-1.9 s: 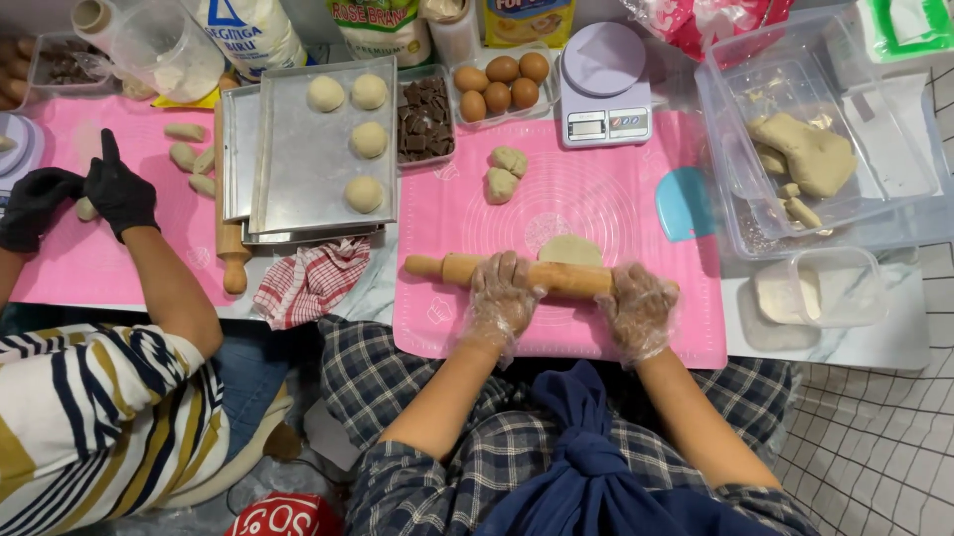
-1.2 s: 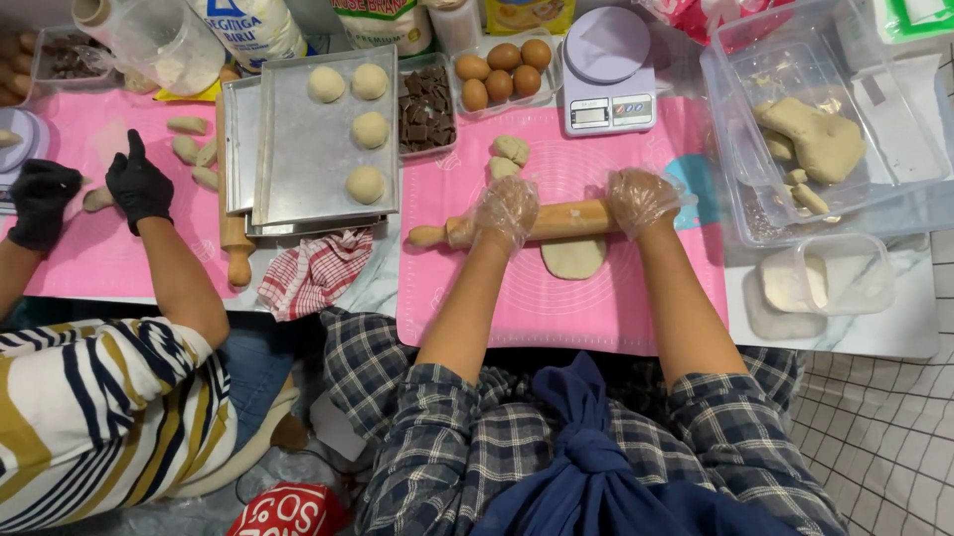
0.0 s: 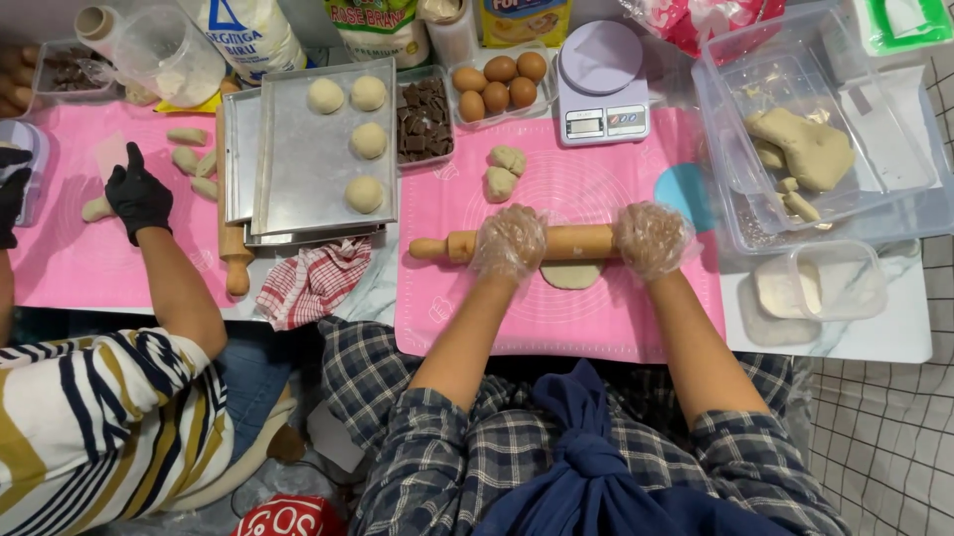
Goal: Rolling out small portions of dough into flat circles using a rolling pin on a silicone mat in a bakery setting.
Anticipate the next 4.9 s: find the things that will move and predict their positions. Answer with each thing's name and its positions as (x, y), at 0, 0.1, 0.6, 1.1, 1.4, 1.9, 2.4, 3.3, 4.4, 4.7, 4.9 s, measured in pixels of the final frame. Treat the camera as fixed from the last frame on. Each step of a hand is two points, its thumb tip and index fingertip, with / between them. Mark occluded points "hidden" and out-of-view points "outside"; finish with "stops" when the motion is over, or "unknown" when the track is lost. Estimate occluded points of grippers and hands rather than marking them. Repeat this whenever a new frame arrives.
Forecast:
wooden rolling pin: (546, 243) (547, 234) (547, 243) (547, 265) (549, 273) (540, 237) (505, 209) (518, 230) (541, 274) (541, 274) (543, 258)
left hand: (543, 231)/(526, 231) (541, 221)/(526, 220) (550, 231)/(531, 238) (546, 270)/(532, 245) (536, 294)/(536, 259) (537, 273)/(526, 242) (500, 244)/(485, 217) (515, 261)/(506, 228) (533, 287)/(512, 255) (544, 295)/(515, 253) (531, 259)/(513, 246)
right hand: (615, 218)/(627, 218) (613, 202)/(625, 207) (610, 225)/(622, 228) (616, 274)/(623, 251) (612, 288)/(624, 263) (654, 246)/(657, 235) (568, 252)/(571, 240) (615, 241)/(615, 224) (589, 287)/(601, 255) (590, 287)/(606, 260) (588, 248)/(600, 243)

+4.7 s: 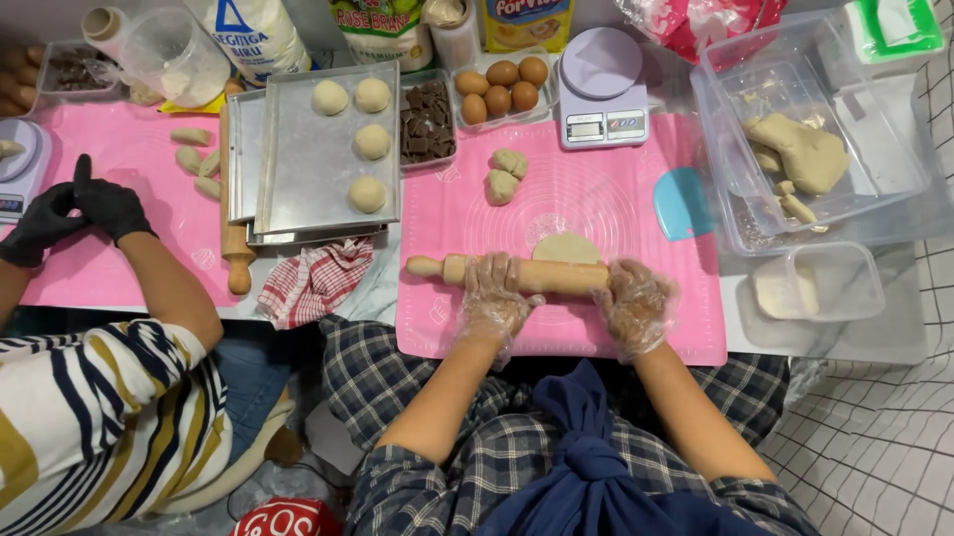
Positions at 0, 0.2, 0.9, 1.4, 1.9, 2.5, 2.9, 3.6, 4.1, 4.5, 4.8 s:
wooden rolling pin: (541, 277) (543, 262) (541, 255) (550, 283) (538, 237) (494, 196) (497, 205) (545, 236) (549, 257) (550, 286) (548, 281)
flattened dough circle: (566, 262) (566, 262) (566, 262) (566, 262) (566, 262) (555, 272) (638, 253) (562, 260) stops
left hand: (543, 298)/(515, 257) (531, 262)/(513, 249) (535, 250)/(516, 257) (538, 313)/(525, 273) (530, 282)/(515, 256) (494, 236)/(471, 229) (496, 237)/(472, 230) (535, 259)/(524, 230) (530, 264)/(510, 251) (540, 323)/(517, 276) (537, 308)/(511, 265)
right hand: (590, 290)/(605, 264) (587, 251)/(599, 246) (609, 238)/(617, 243) (603, 299)/(620, 272) (643, 244)/(650, 234) (562, 261)/(566, 255) (637, 248)/(636, 217) (612, 202)/(618, 200) (595, 265)/(608, 236) (598, 301)/(613, 285) (586, 292)/(607, 280)

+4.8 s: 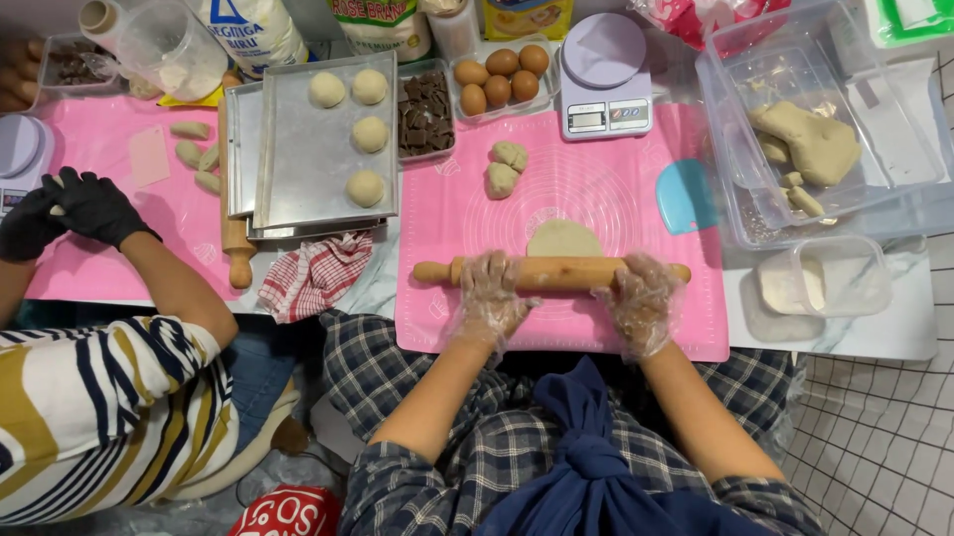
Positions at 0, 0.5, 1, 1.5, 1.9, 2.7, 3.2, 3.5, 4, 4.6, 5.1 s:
wooden rolling pin: (552, 274) (548, 231) (550, 247) (554, 278) (554, 252) (549, 256) (553, 279) (544, 253) (490, 187) (492, 191) (481, 208)
flattened dough circle: (563, 252) (563, 252) (563, 252) (563, 252) (563, 252) (563, 252) (563, 252) (563, 252) (563, 253) (588, 249) (525, 284)
left hand: (540, 301)/(514, 258) (532, 201)/(504, 204) (532, 237)/(514, 222) (547, 317)/(521, 265) (547, 265)/(525, 230) (530, 281)/(523, 239) (523, 291)/(524, 253) (533, 293)/(517, 263) (488, 227)/(468, 215) (487, 229)/(469, 215) (478, 241)/(461, 223)
right hand: (590, 285)/(611, 274) (595, 214)/(611, 218) (607, 231)/(618, 236) (606, 294)/(629, 274) (607, 232)/(621, 233) (606, 256)/(613, 239) (609, 305)/(622, 277) (630, 259)/(665, 239) (575, 250)/(587, 236) (631, 240)/(625, 235) (560, 268)/(553, 254)

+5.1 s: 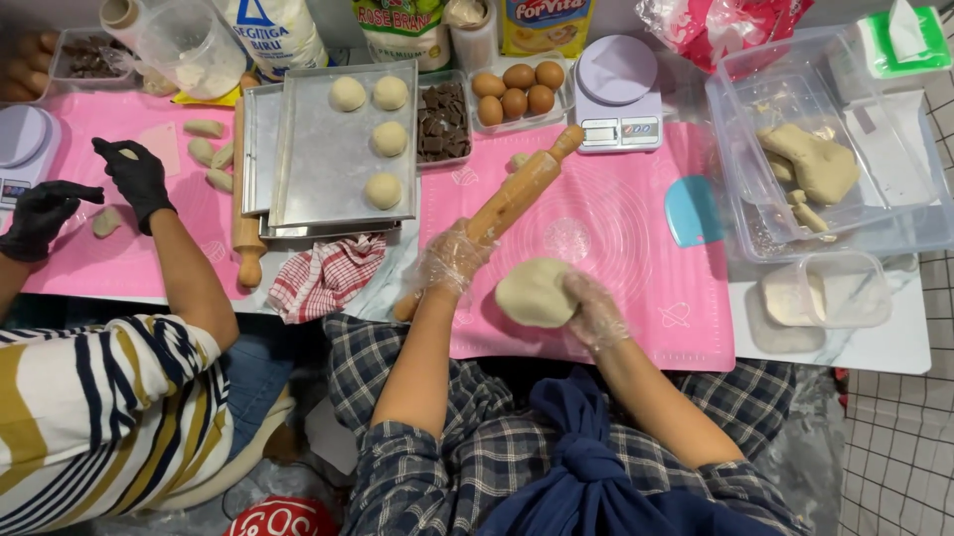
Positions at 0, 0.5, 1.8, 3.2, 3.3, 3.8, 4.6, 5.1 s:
wooden rolling pin: (495, 217) (477, 227) (451, 223) (562, 225) (562, 230) (564, 269) (561, 229) (567, 281)
flattened dough circle: (537, 292) (581, 249) stops
left hand: (492, 248)/(475, 232) (477, 258)/(455, 237) (454, 256)/(427, 237) (549, 251)/(544, 217) (552, 246)/(541, 226) (553, 315)/(539, 265) (549, 230)/(535, 227) (538, 302)/(531, 278)
right hand: (571, 278)/(563, 264) (565, 266)/(561, 252) (627, 274)/(659, 242) (615, 206)/(631, 204) (620, 221)/(635, 217) (611, 289)/(631, 273) (623, 225)/(633, 229) (616, 293)/(640, 268)

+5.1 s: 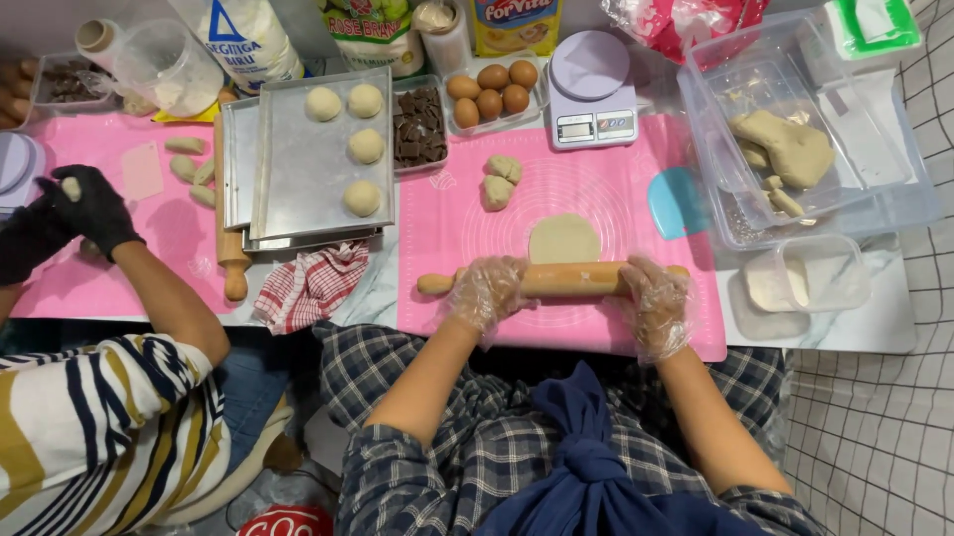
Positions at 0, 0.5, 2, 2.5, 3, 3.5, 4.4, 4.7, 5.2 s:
wooden rolling pin: (553, 280) (487, 175) (499, 209) (542, 242) (545, 273) (545, 288) (441, 162) (443, 165) (454, 171)
flattened dough circle: (565, 249) (566, 250) (555, 256) (555, 256) (555, 256) (555, 256) (537, 256) (564, 262) (556, 251)
left hand: (526, 302)/(518, 278) (480, 226)/(453, 212) (490, 252)/(475, 228) (525, 268)/(507, 247) (519, 288)/(505, 259) (521, 318)/(505, 282) (452, 223)/(421, 218) (449, 226)/(420, 219) (452, 231)/(430, 223)
right hand: (602, 289)/(625, 263) (572, 247)/(595, 231) (580, 255)/(609, 214) (595, 213)/(606, 188) (592, 286)/(608, 254) (605, 297)/(609, 266) (528, 262)/(542, 261) (601, 248)/(590, 241) (532, 288)/(537, 254)

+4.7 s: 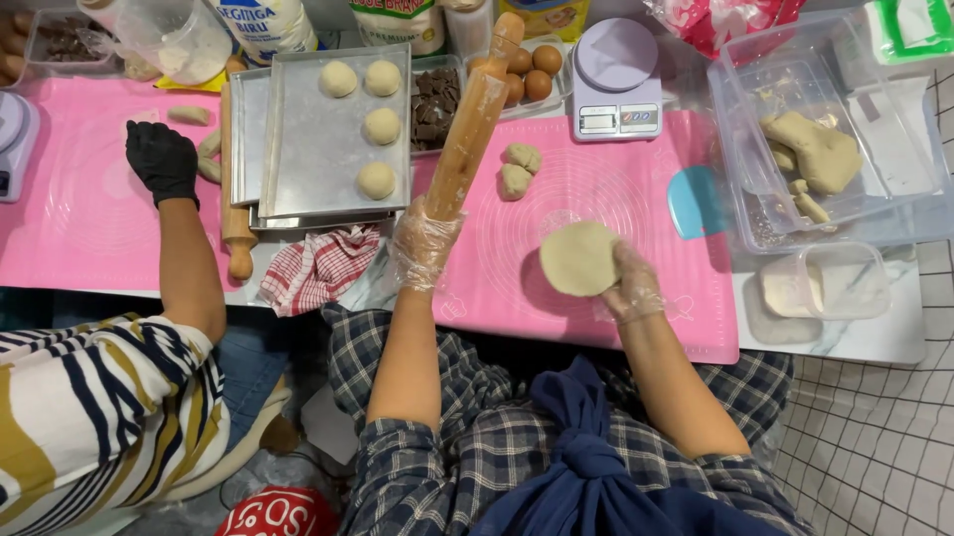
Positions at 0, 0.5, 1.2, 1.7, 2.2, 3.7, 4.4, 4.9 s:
wooden rolling pin: (462, 152) (474, 159) (555, 228) (566, 251) (563, 277) (437, 221) (434, 220) (426, 216)
left hand: (464, 214)/(435, 206) (469, 220)/(446, 211) (533, 258)/(523, 223) (550, 288)/(529, 234) (528, 302)/(530, 258) (440, 249)/(413, 244) (451, 208)/(438, 197) (444, 157)/(442, 131)
right hand: (619, 246)/(607, 238) (547, 283)/(553, 248) (620, 184)/(625, 163) (618, 253)/(627, 223) (614, 299)/(628, 270) (650, 225)/(647, 218) (634, 225)/(624, 239) (626, 234)/(616, 246)

